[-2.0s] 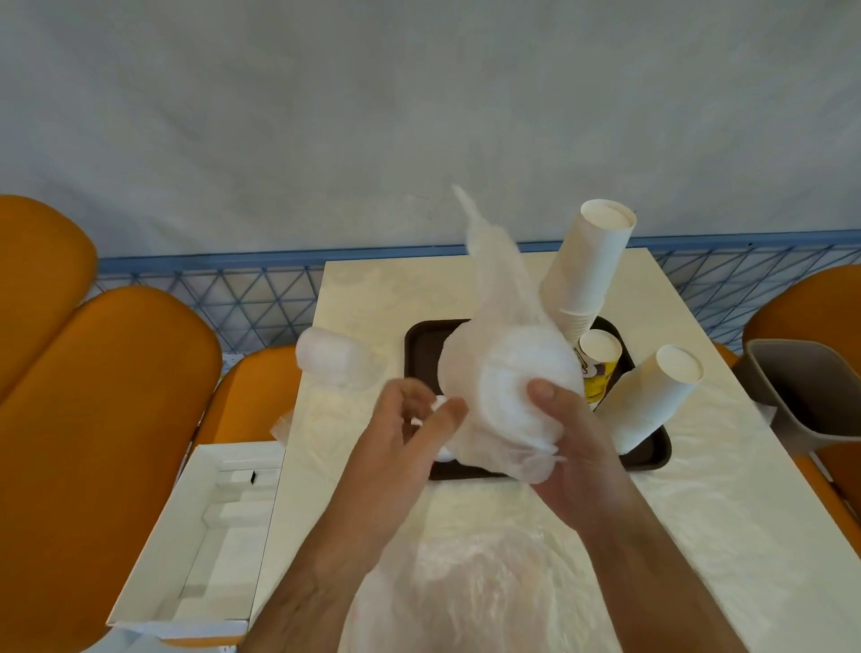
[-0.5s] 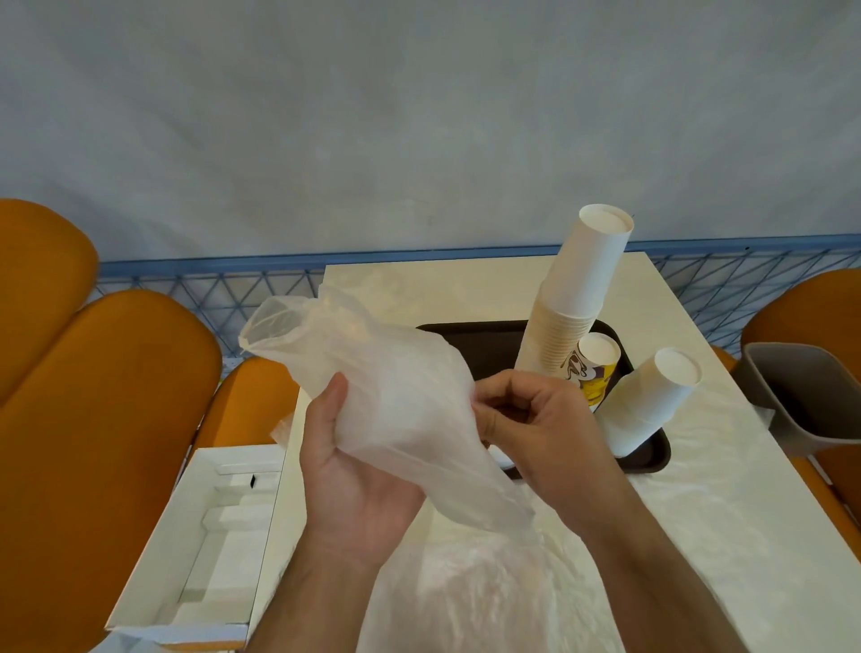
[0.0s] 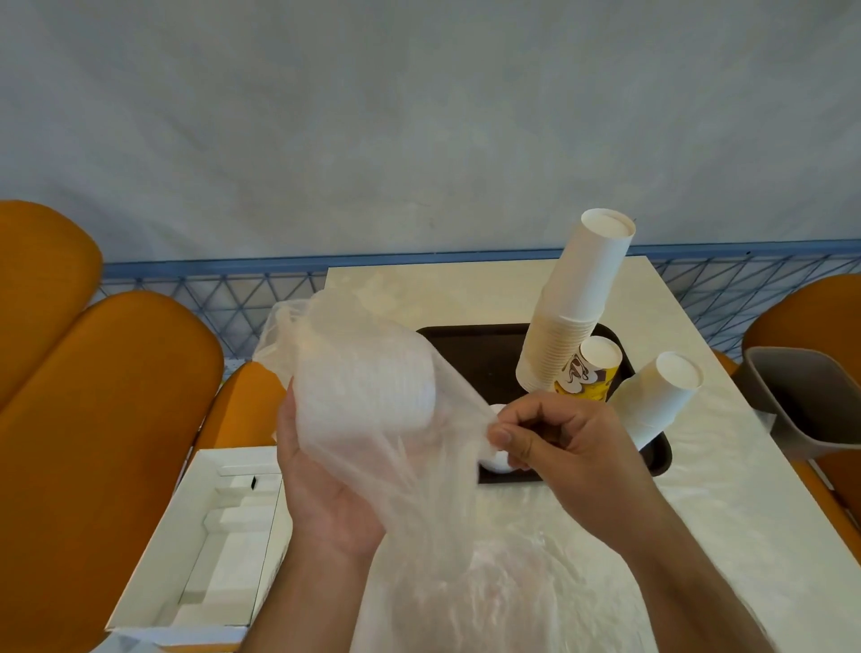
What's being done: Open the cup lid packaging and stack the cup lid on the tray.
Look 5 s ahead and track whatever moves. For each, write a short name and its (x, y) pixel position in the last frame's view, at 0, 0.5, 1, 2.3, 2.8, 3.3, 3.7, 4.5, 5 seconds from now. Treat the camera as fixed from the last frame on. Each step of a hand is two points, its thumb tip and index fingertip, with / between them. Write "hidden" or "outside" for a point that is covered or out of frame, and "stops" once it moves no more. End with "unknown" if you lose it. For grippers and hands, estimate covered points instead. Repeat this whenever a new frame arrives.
stack of cup lids in a plastic sleeve: (366, 388) (420, 398) (386, 400) (453, 400) (454, 411) (441, 427) (419, 389) (385, 411) (343, 437)
left hand: (301, 407)/(367, 365) (396, 385)/(400, 349) (353, 362)/(390, 349) (446, 398)/(437, 358) (445, 431)/(452, 379) (404, 430)/(433, 352) (415, 386)/(405, 354) (390, 402)/(356, 361) (366, 421)/(325, 380)
right hand: (499, 434)/(493, 434) (436, 437)/(446, 449) (471, 474)/(487, 489) (467, 444)/(457, 355) (541, 378)/(480, 355) (495, 461)/(461, 419) (482, 429)/(491, 394) (441, 395)/(436, 387) (413, 409)/(410, 403)

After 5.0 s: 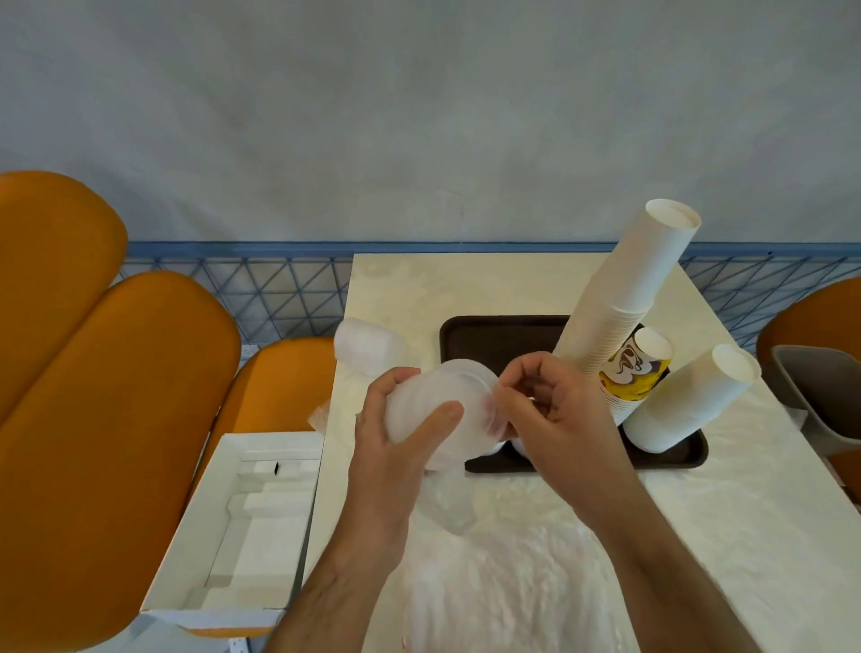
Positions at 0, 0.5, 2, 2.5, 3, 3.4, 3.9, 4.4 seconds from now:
stack of cup lids in a plastic sleeve: (437, 417) (434, 386) (459, 388) (441, 391) (418, 389) (414, 384) (404, 385) (404, 384)
translucent cup lid: (464, 404) (522, 340) hidden hidden (526, 382) hidden hidden hidden
translucent cup lid: hidden hidden hidden (495, 346) (525, 356) (528, 380) (523, 377) (518, 373)
left hand: (462, 402)/(414, 360) (441, 371)/(415, 338) (480, 377)/(440, 335) (475, 379)/(435, 341) (438, 383)/(409, 344) (432, 381)/(405, 341) (420, 381)/(393, 343) (420, 379)/(392, 343)
right hand: (496, 392)/(496, 386) (535, 337)/(521, 339) (493, 357)/(493, 360) (508, 344)/(491, 344) (535, 365)/(530, 365) (518, 379)/(529, 373) (513, 393)/(523, 369) (505, 387)/(518, 361)

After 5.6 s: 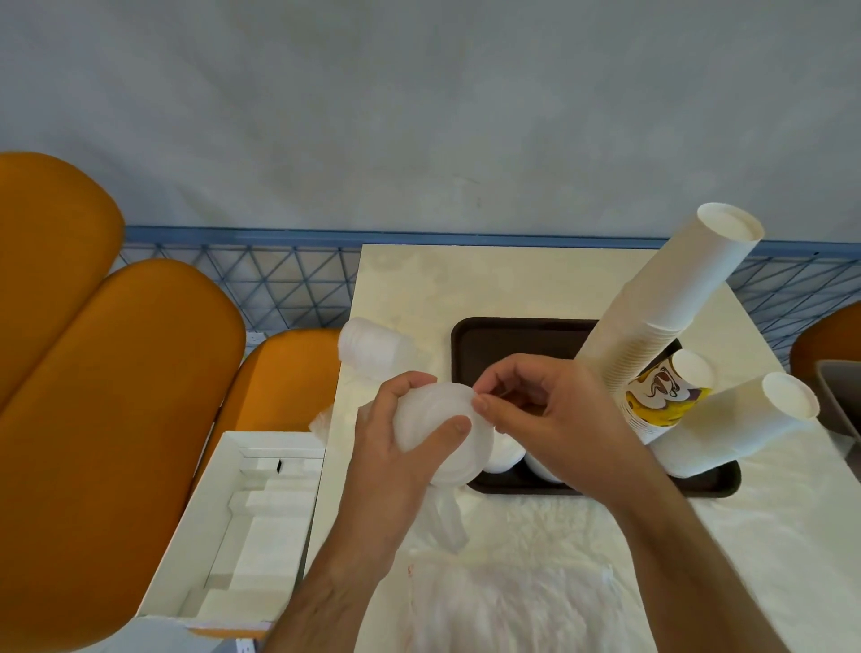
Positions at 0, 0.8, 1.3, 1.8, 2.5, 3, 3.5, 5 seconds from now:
stack of cup lids in a plastic sleeve: (443, 435) (423, 436) (403, 437) (401, 436) (403, 436) (430, 426) (451, 436) (414, 445)
translucent cup lid: hidden (504, 353) (534, 370) (531, 390) (527, 386) hidden hidden hidden
translucent cup lid: hidden hidden hidden hidden hidden hidden (487, 412) (531, 386)
left hand: (468, 420)/(429, 368) (448, 417)/(416, 379) (426, 422)/(391, 382) (423, 428)/(390, 382) (425, 429)/(393, 385) (450, 411)/(422, 375) (468, 418)/(435, 372) (434, 431)/(400, 390)
right hand: (474, 399)/(473, 394) (518, 344)/(507, 345) (540, 372)/(531, 363) (523, 396)/(520, 365) (518, 407)/(516, 362) (466, 367)/(459, 365) (497, 383)/(491, 385) (522, 399)/(526, 380)

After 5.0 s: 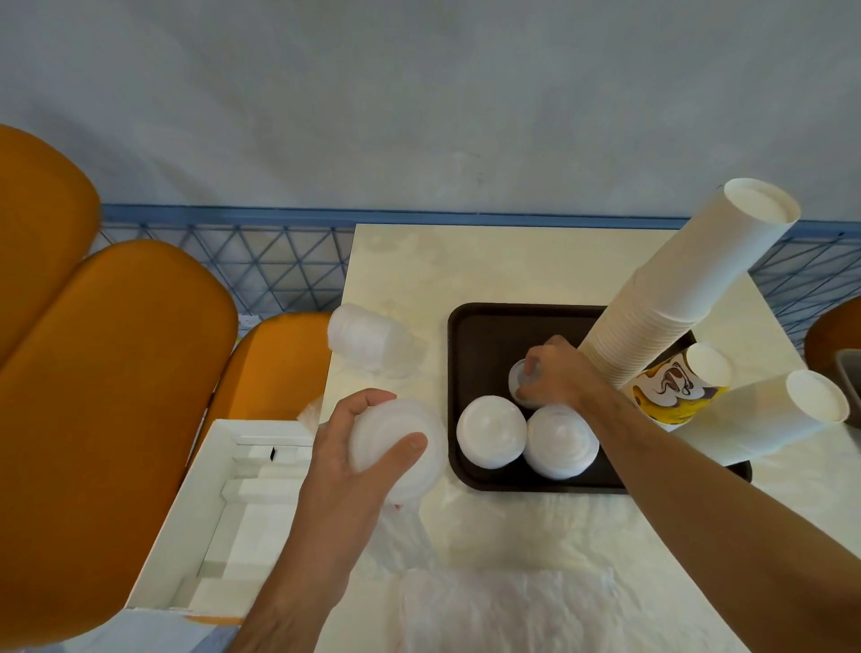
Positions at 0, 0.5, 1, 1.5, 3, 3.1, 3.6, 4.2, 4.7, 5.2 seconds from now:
stack of cup lids in a plastic sleeve: (398, 451) (398, 451) (401, 447) (439, 457) (395, 454) (393, 454) (386, 451) (401, 439) (420, 446) (410, 452)
translucent cup lid: hidden hidden hidden hidden (526, 378) (526, 379) (525, 371) (526, 360) (526, 360) hidden
translucent cup lid: hidden hidden hidden hidden hidden hidden hidden hidden (434, 432) (507, 331)
left hand: (421, 435)/(384, 391) (419, 436)/(382, 394) (425, 435)/(382, 390) (457, 438)/(426, 388) (415, 446)/(376, 396) (412, 447)/(376, 398) (405, 445)/(371, 399) (421, 433)/(382, 382) (445, 425)/(404, 392) (436, 444)/(402, 397)
right hand: (521, 391)/(526, 371) (520, 399)/(536, 369) (510, 348)/(511, 344) (470, 407)/(465, 410) (514, 396)/(524, 375) (514, 406)/(524, 379) (516, 385)/(530, 370) (485, 342)/(481, 342) (464, 401)/(461, 406) (517, 329)/(502, 326)

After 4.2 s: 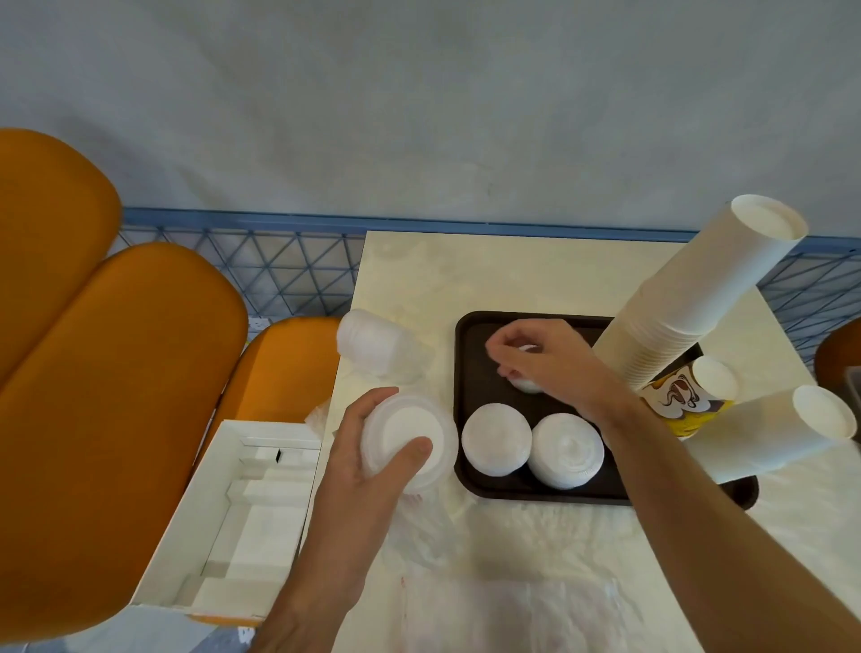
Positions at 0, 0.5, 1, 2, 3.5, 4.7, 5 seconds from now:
stack of cup lids in a plastic sleeve: (409, 443) (427, 450) (417, 456) (400, 453) (436, 465) (402, 460) (404, 459)
translucent cup lid: hidden (441, 437) (515, 340) (529, 365) (536, 373) hidden hidden
translucent cup lid: hidden hidden hidden hidden (449, 458) (528, 358) (527, 367)
left hand: (428, 438)/(392, 387) (452, 430)/(413, 396) (443, 449)/(411, 402) (424, 446)/(392, 403) (463, 456)/(422, 407) (421, 448)/(390, 402) (422, 455)/(394, 398)
right hand: (493, 350)/(488, 350) (471, 407)/(468, 412) (524, 338)/(509, 335) (527, 398)/(523, 341) (471, 425)/(474, 424) (532, 368)/(526, 351) (526, 388)/(532, 365)

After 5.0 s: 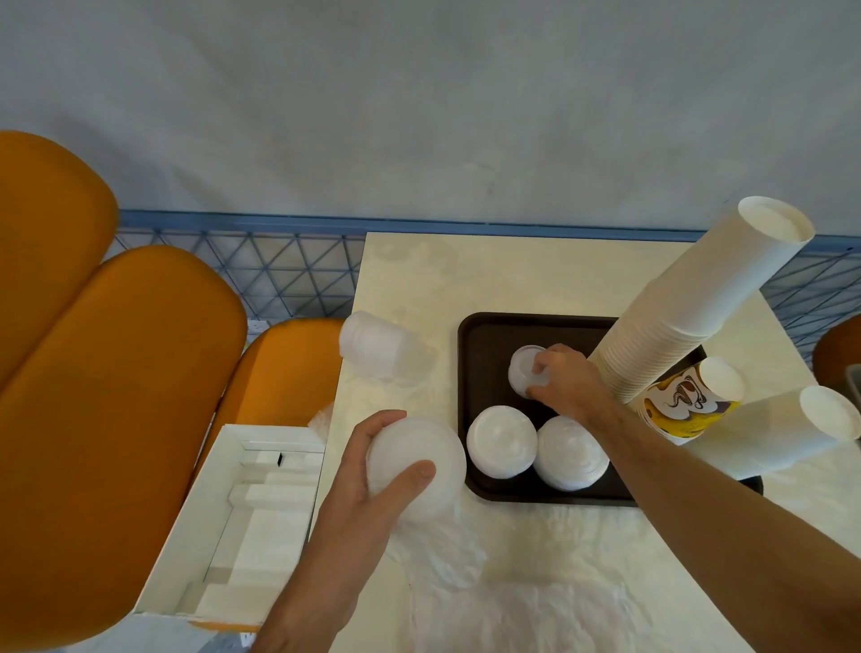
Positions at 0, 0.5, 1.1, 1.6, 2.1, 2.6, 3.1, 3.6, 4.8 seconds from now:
stack of cup lids in a plastic sleeve: (416, 467) (413, 475) (446, 473) (453, 471) (463, 478) (439, 482) (426, 482) (427, 482) (446, 485)
translucent cup lid: (531, 369) (533, 373) (554, 390) (554, 390) (554, 390) (554, 390) hidden hidden hidden
translucent cup lid: hidden hidden hidden (469, 457) (474, 460) (542, 352) (537, 366) (531, 379) (546, 391)
left hand: (435, 463)/(404, 404) (429, 464)/(396, 410) (465, 464)/(416, 411) (474, 466)/(431, 419) (488, 470)/(461, 409) (454, 465)/(441, 414) (442, 461)/(420, 407) (442, 463)/(425, 413) (465, 472)/(444, 426)
right hand: (530, 389)/(536, 367) (528, 382)/(537, 369) (482, 437)/(478, 434) (502, 427)/(507, 431) (504, 432)/(513, 438) (556, 353)/(540, 346) (542, 374)/(533, 355) (532, 396)/(529, 368) (472, 448)/(468, 428)

